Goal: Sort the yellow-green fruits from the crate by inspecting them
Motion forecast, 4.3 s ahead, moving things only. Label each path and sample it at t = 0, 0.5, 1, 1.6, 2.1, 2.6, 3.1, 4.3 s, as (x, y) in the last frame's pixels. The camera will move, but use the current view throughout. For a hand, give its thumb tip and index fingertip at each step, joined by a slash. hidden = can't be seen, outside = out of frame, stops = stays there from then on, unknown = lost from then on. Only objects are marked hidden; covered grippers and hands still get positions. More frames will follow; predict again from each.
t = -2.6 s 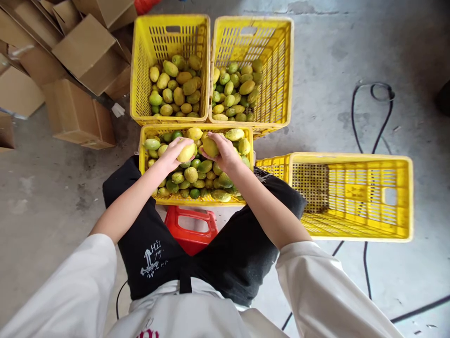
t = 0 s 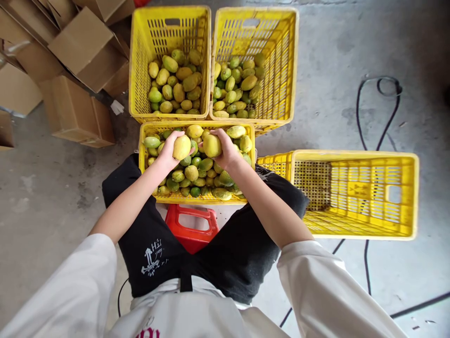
yellow-green lemon: (212, 146) (212, 145) (210, 143) (213, 141) (215, 142) (215, 143) (215, 143) (218, 138)
left hand: (183, 128)/(181, 128) (182, 129)/(183, 130) (181, 128)/(184, 131) (187, 131)/(185, 136) stops
right hand: (204, 122)/(206, 131) (203, 125)/(210, 133) (205, 127)/(210, 131) (213, 126)/(211, 132) (206, 117)/(211, 130) (210, 124)/(211, 132) (208, 126)/(212, 130) (214, 118)/(214, 127)

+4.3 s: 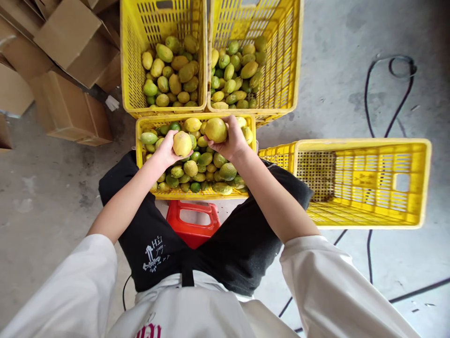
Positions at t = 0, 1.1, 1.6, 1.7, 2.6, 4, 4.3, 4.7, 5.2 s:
yellow lemon: (182, 144) (183, 148) (185, 148) (184, 145) (182, 148) (178, 144) (178, 142) (176, 141) (174, 138)
yellow-green lemon: (216, 131) (219, 121) (218, 126) (214, 127) (213, 129) (214, 128) (215, 131) (216, 131) (219, 126)
left hand: (179, 126)/(181, 131) (193, 133)/(185, 134) (186, 124)/(185, 135) (184, 120)/(186, 134) (185, 126)/(182, 135) (180, 125)/(176, 131) (180, 119)/(180, 130) (171, 119)/(176, 126) (169, 110)/(175, 123)
right hand: (211, 110)/(211, 119) (211, 88)/(206, 113) (211, 99)/(208, 116) (213, 101)/(210, 115) (212, 100)/(207, 113) (210, 103)/(208, 119) (202, 105)/(209, 115) (205, 102)/(207, 116) (207, 101)/(213, 114)

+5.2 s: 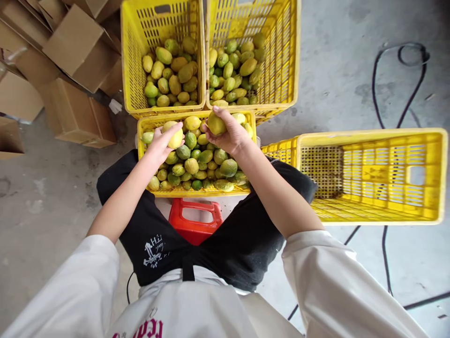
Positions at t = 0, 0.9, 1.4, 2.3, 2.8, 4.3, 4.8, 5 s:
yellow lemon: (174, 136) (173, 136) (176, 137) (175, 140) (174, 139) (184, 143) hidden hidden
yellow-green lemon: (217, 123) (218, 121) (211, 130) (214, 128) (212, 129) (217, 131) hidden hidden
left hand: (168, 109)/(174, 122) (170, 113)/(173, 123) (170, 116)/(179, 127) (170, 112)/(180, 126) (167, 115)/(180, 123) (187, 122)/(190, 137) (151, 102)/(168, 95) (164, 105)/(176, 106)
right hand: (204, 98)/(211, 111) (213, 92)/(214, 107) (202, 103)/(207, 116) (202, 103)/(209, 111) (208, 102)/(206, 112) (216, 111)/(212, 124) (254, 94)/(248, 92) (255, 97)/(249, 105)

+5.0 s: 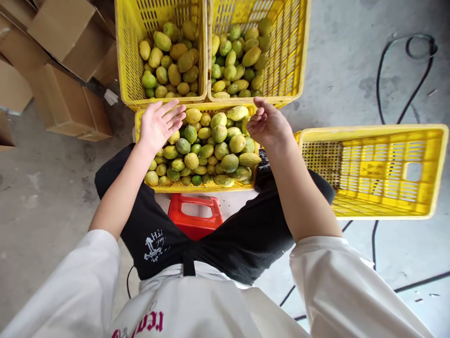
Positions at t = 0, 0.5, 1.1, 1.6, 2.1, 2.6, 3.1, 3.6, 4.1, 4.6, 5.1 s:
round yellow lemon: (173, 136) hidden hidden hidden hidden (180, 127) (186, 117) (185, 124) (188, 125) (193, 121) (186, 113)
bumpy yellow-green lemon: (238, 144) (238, 144) (237, 146) (237, 145) (215, 137) (206, 119) (212, 121) (226, 127) (212, 118) (219, 119) (214, 112)
left hand: (163, 95)/(176, 97) (183, 113)/(184, 116) (188, 121)/(187, 123) (193, 125)/(191, 127) (200, 121)/(196, 121) (188, 107)/(187, 111) (187, 107)/(184, 108) (186, 106)/(190, 112) (202, 118)/(191, 115) (202, 115)/(193, 115) (179, 105)/(185, 103)
right hand: (260, 88)/(253, 97) (225, 157)/(226, 138) (239, 166)/(228, 143) (237, 163)/(229, 142) (216, 157)/(203, 132) (191, 105)/(190, 101) (213, 97)/(220, 105) (220, 114)/(225, 112) (194, 115)/(206, 105) (214, 109)/(221, 110) (218, 100)/(217, 100)

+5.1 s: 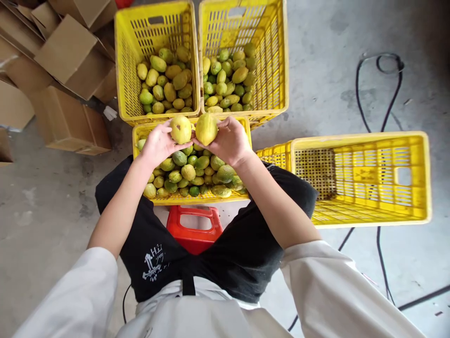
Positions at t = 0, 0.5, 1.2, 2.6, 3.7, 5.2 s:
round yellow lemon: (181, 130) (179, 136) (178, 138) (176, 136) (170, 133) (171, 131)
bumpy yellow-green lemon: (206, 129) (212, 129) (213, 131) (212, 133) (218, 125) (213, 128)
left hand: (173, 122)/(179, 120) (185, 127)/(184, 129) (182, 122)/(178, 127) (178, 121)/(178, 120) (174, 113)/(171, 120) (178, 118)/(173, 117)
right hand: (210, 117)/(209, 117) (204, 117)/(211, 118) (205, 116)/(210, 118) (208, 118)/(210, 117) (212, 109)/(215, 110) (206, 117)/(215, 114)

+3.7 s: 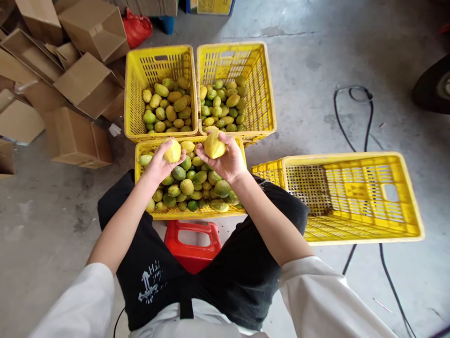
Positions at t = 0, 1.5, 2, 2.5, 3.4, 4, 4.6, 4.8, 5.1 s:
round yellow lemon: (172, 151) (172, 149) (173, 153) (173, 174) (171, 204) (177, 209) (177, 208) (177, 205) (181, 209)
bumpy yellow-green lemon: (214, 146) (210, 147) (203, 148) (212, 174) (216, 204) (214, 217) (217, 207) stops
left hand: (176, 134)/(172, 139) (180, 139)/(174, 137) (166, 143)/(172, 140) (165, 164)/(175, 158) (163, 200)/(170, 189) (170, 208)/(175, 190) (172, 196)/(181, 192) (168, 198)/(177, 191) (177, 201)/(178, 196)
right hand: (209, 132)/(212, 132) (204, 138)/(211, 136) (205, 144)/(206, 138) (212, 168)/(214, 157) (223, 204)/(217, 186) (220, 217)/(214, 202) (222, 201)/(217, 195) (222, 199)/(217, 194) (214, 198)/(213, 195)

